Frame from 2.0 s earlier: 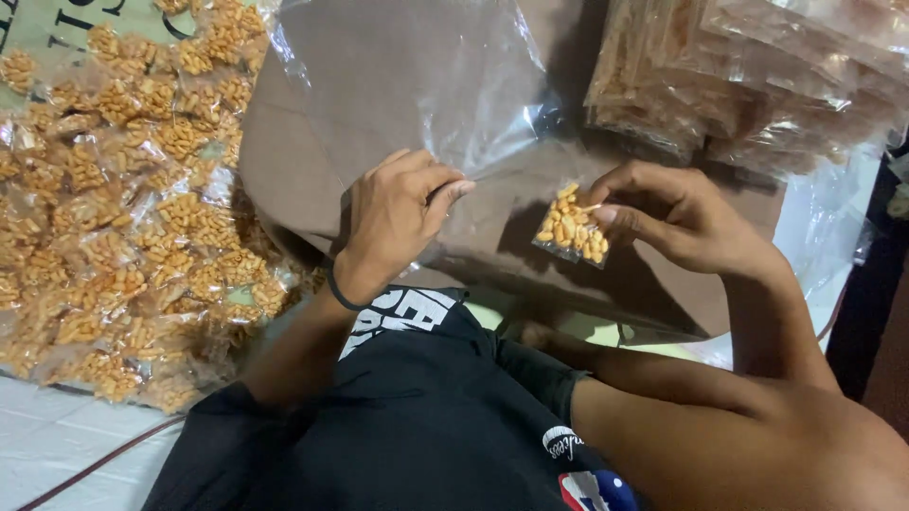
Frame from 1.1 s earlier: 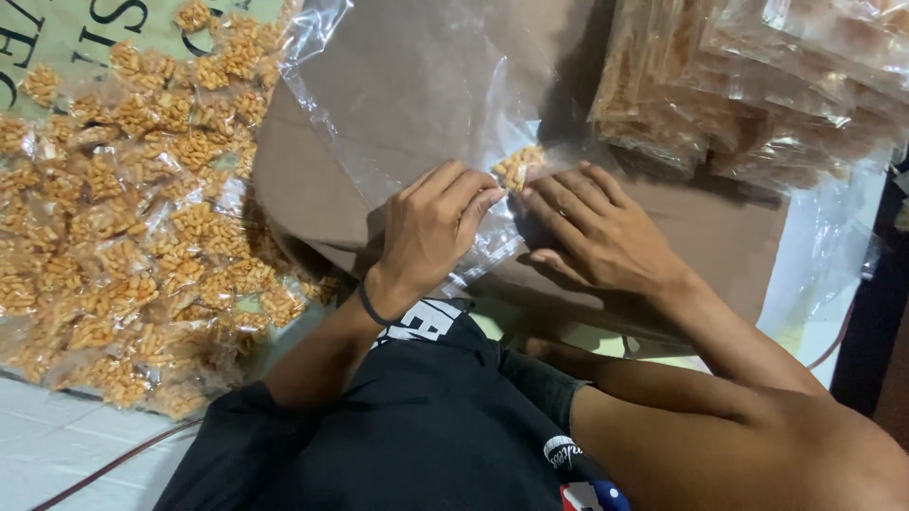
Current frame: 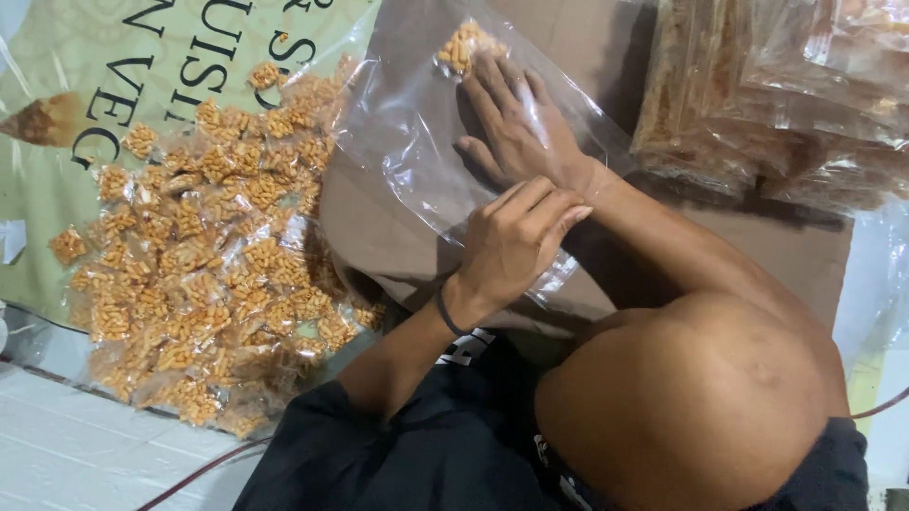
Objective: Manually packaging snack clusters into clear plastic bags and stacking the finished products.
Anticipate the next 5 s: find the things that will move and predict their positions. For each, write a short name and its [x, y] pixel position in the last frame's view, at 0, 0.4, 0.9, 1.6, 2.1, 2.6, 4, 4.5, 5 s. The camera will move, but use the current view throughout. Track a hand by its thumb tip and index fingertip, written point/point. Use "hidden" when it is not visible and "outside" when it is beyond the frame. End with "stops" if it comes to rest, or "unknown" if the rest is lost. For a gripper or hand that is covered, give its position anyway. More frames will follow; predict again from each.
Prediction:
large clear plastic bag: [466, 142] [476, 141] [476, 147] [484, 146] [487, 150] [496, 201] [487, 195] stops
small orange snack packet: [467, 50] [465, 24] [476, 30] [464, 10] [449, 6] [446, 56] [423, 65] stops
left hand: [578, 209]/[579, 204] [586, 235]/[584, 213] [504, 285]/[531, 233] [504, 252]/[539, 224] [507, 262]/[536, 230] [468, 134]/[458, 52] [230, 212]/[186, 180] [232, 212]/[211, 197] [237, 214]/[211, 196]
right hand: [460, 139]/[467, 75] [452, 108]/[464, 45] [464, 111]/[476, 54] [459, 92]/[471, 28] [448, 96]/[447, 36] [446, 169]/[439, 110] unknown

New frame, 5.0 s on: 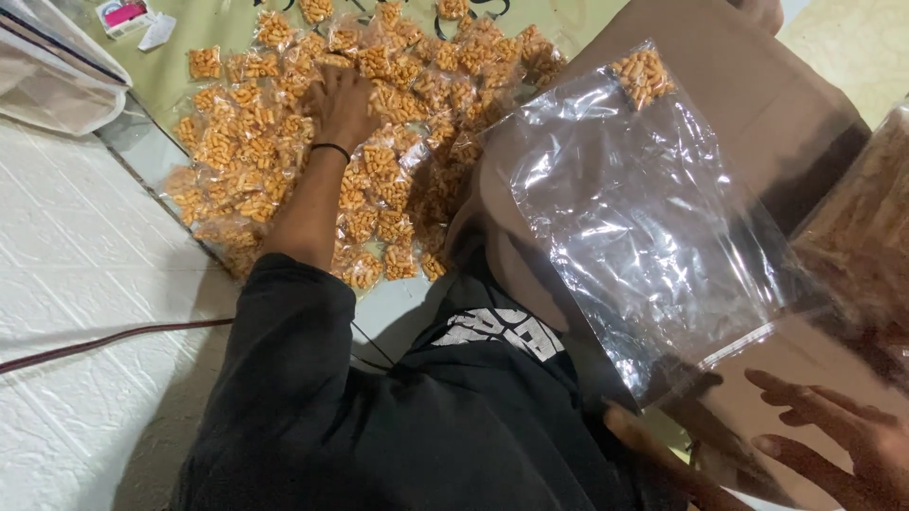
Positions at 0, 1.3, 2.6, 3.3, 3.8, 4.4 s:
large clear plastic bag: [636, 224] [636, 224] [636, 224] [636, 224] [664, 229] [672, 238]
small orange snack packet: hidden [846, 231] [848, 234] [858, 286] [828, 404] [741, 325]
left hand: [377, 116]/[367, 87] [825, 272]/[875, 144] [804, 227]/[816, 163] [816, 303]/[817, 241] [733, 346]/[724, 341] [748, 348]/[755, 340]
right hand: [766, 450]/[758, 376] [822, 261]/[836, 214] [846, 279]/[890, 217] [895, 304]/outside [854, 434]/[857, 411] [759, 383]/[764, 346]

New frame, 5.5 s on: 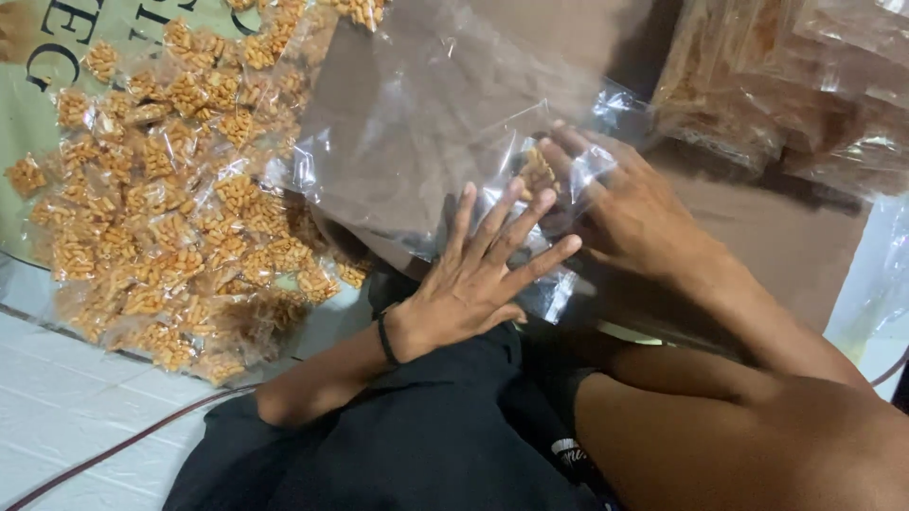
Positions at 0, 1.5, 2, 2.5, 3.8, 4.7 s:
large clear plastic bag: [454, 149] [444, 156] [440, 172] [447, 181] [446, 173] [448, 172]
small orange snack packet: [537, 170] [516, 150] [515, 142] [488, 121] [470, 98] [438, 83]
left hand: [524, 310]/[574, 241] [547, 294]/[586, 270] [567, 311]/[610, 294] [564, 326]/[608, 309] [542, 291]/[579, 255] [529, 333]/[571, 241]
right hand: [584, 242]/[552, 149] [544, 172]/[529, 145] [551, 174]/[536, 161] [542, 191]/[494, 146] [487, 157]/[459, 111] [487, 153]/[453, 111]

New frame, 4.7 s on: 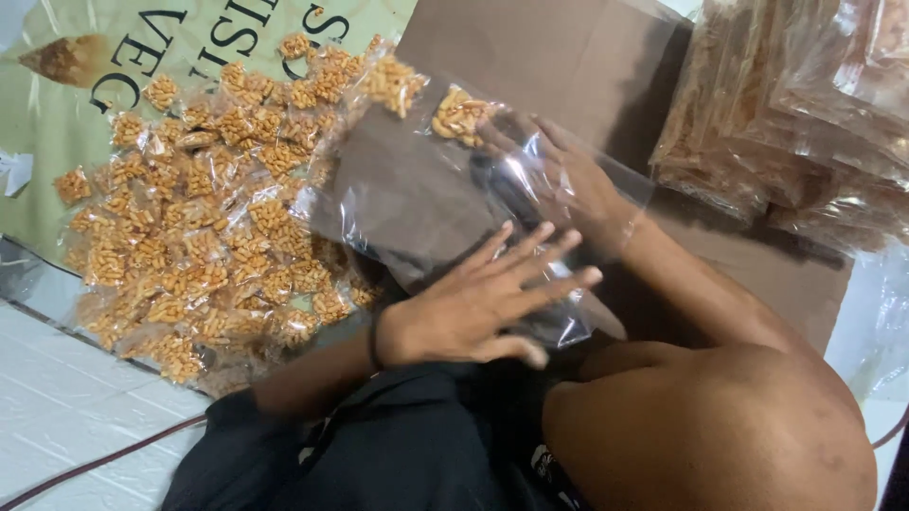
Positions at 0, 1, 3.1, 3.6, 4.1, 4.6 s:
large clear plastic bag: [466, 199] [480, 216] [487, 234] stops
small orange snack packet: [463, 116] [472, 88] [487, 93] stops
small orange snack packet: hidden hidden hidden hidden [235, 174] [463, 257]
left hand: [541, 355]/[586, 269] [446, 161]/[418, 89] [256, 167]/[265, 140] [235, 199]/[222, 177] [205, 146]/[202, 141] [474, 201]/[456, 147]
right hand: [507, 184]/[480, 144] [479, 186]/[480, 122] unknown

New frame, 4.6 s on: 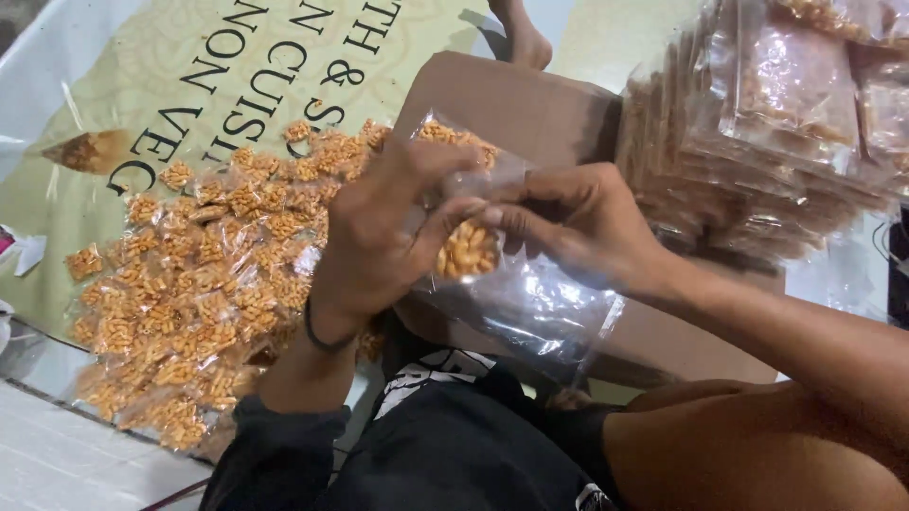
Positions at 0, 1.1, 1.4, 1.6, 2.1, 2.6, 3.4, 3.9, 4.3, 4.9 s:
large clear plastic bag: [483, 270] [483, 270] [483, 270] [483, 270] [483, 270] [483, 270] [483, 270] [483, 270] [490, 232] [493, 234]
small orange snack packet: [466, 244] [478, 211] [481, 216] [481, 216] [477, 191] [495, 230] [488, 190] [513, 154] [681, 280] [628, 291]
left hand: [473, 201]/[462, 156] [471, 201]/[467, 182] [467, 197]/[470, 186] [466, 197]/[472, 170] [469, 210]/[469, 194] [456, 215]/[487, 185] [467, 203]/[466, 175] [525, 212]/[499, 168] [611, 320]/[587, 285] [581, 287]/[578, 282]
right hand: [499, 228]/[479, 205] [509, 198]/[494, 188] [506, 196]/[491, 183] [527, 201]/[499, 177] [529, 208]/[489, 195] [507, 223]/[500, 206] [512, 223]/[525, 123] [554, 175]/[547, 146] [716, 299]/[713, 283] [664, 308]/[647, 290]

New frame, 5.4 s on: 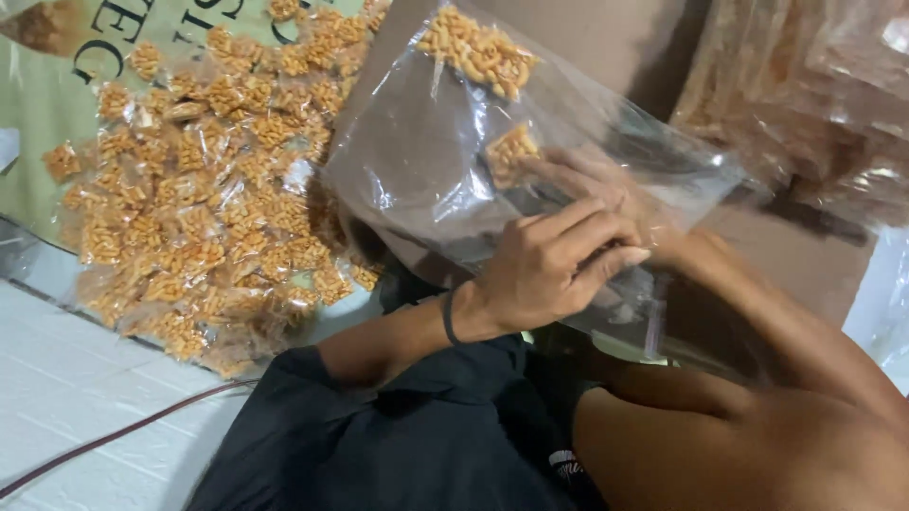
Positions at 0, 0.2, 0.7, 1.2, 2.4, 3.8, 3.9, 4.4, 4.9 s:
large clear plastic bag: [511, 177] [508, 177] [502, 177] [511, 191] [509, 174] [491, 168] stops
small orange snack packet: [513, 153] [478, 122] [438, 117] hidden [436, 81] [408, 64] stops
small orange snack packet: hidden hidden hidden hidden hidden hidden [260, 180] [266, 165] [539, 172]
left hand: [636, 246]/[638, 247] [638, 250]/[634, 245] [630, 256]/[622, 255] [485, 148]/[477, 101] [451, 145]/[423, 68] [272, 198]/[257, 190] [272, 194]/[267, 195] [223, 133]/[215, 123] [530, 137]/[525, 109]
right hand: [554, 222]/[529, 167] [509, 183]/[482, 132] [478, 192]/[454, 145] [457, 195]/[433, 130] [498, 164]/[500, 78] [577, 336]/[567, 335] [579, 340]/[566, 335] [618, 301]/[609, 267] [557, 192]/[550, 132]

